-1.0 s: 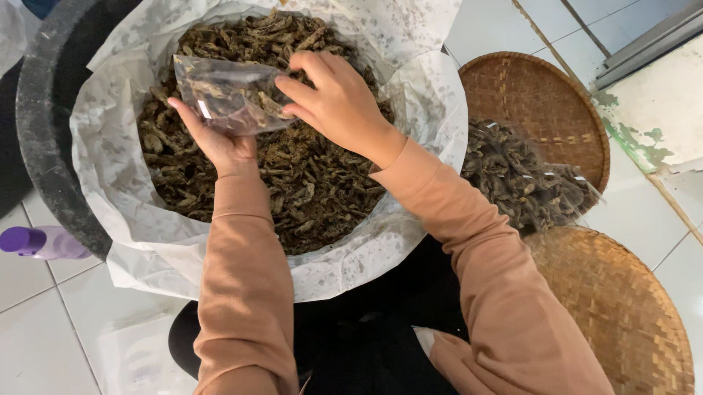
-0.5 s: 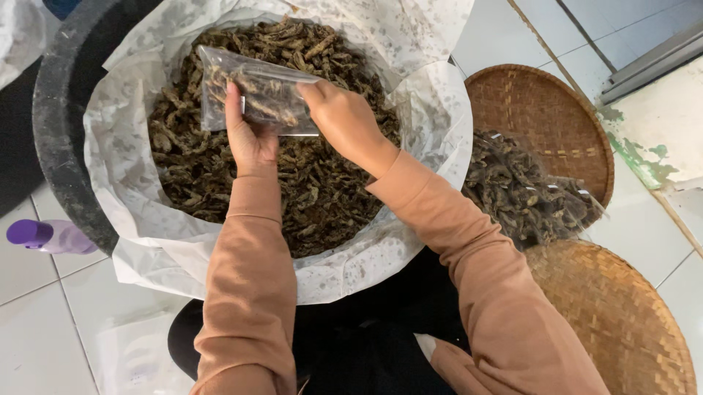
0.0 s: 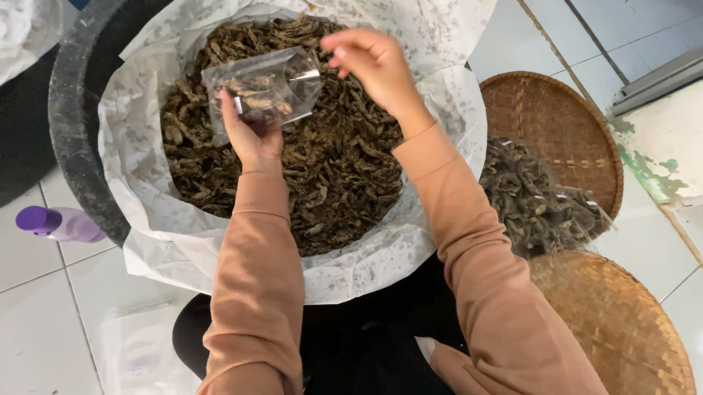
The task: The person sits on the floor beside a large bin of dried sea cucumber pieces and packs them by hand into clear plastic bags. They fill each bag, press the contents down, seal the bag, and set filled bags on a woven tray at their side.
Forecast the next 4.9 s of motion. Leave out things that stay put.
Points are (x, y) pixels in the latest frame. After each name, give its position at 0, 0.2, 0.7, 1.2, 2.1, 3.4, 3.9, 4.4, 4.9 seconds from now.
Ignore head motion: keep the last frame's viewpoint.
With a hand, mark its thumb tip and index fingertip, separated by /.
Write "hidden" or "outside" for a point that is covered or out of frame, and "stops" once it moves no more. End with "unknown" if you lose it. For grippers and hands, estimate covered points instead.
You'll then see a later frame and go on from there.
clear plastic bag: (261, 93) (259, 93) (270, 100) (276, 110) (269, 102) (584, 201) stops
handful of dried sea cucumber pieces: hidden hidden (375, 63) (353, 88) hidden hidden hidden hidden hidden
left hand: (223, 94)/(238, 80) (214, 94)/(231, 82) (226, 97)/(243, 86) (236, 106)/(254, 97) (242, 95)/(259, 88) (242, 211)/(220, 190) (178, 311)/(157, 303) (59, 240)/(15, 242) (319, 121)/(276, 93)
right hand: (331, 63)/(323, 50) (336, 118)/(352, 67) (358, 78)/(368, 55) (344, 107)/(342, 79) (305, 115)/(289, 96) (563, 195)/(595, 183) (569, 153)/(600, 131) (338, 66)/(350, 24) (335, 84)/(320, 73)

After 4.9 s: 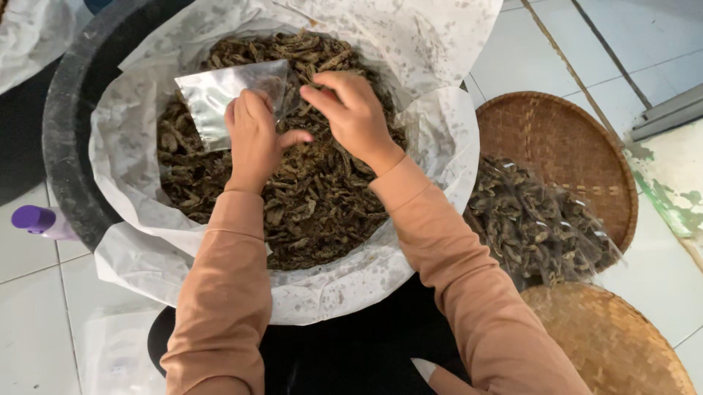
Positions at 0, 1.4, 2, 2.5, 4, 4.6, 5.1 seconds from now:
clear plastic bag: (231, 101) (215, 124) (258, 123) (263, 116) (285, 126) (280, 115) (266, 91)
handful of dried sea cucumber pieces: hidden hidden hidden (368, 112) (321, 110) (286, 126) (259, 115)
long curved dried sea cucumber piece: hidden hidden hidden hidden hidden (308, 82) (327, 93)
left hand: (311, 135)/(268, 107) (181, 98)/(155, 84) (194, 108)/(218, 104) (196, 113)/(226, 105) (228, 120)/(273, 116) (221, 122)/(274, 114) (184, 120)/(235, 99)
right hand: (325, 101)/(309, 90) (287, 161)/(267, 144) (335, 177)/(358, 132) (360, 131)/(360, 114) (306, 115)/(305, 95) (308, 111)/(283, 103) (330, 96)/(329, 78)

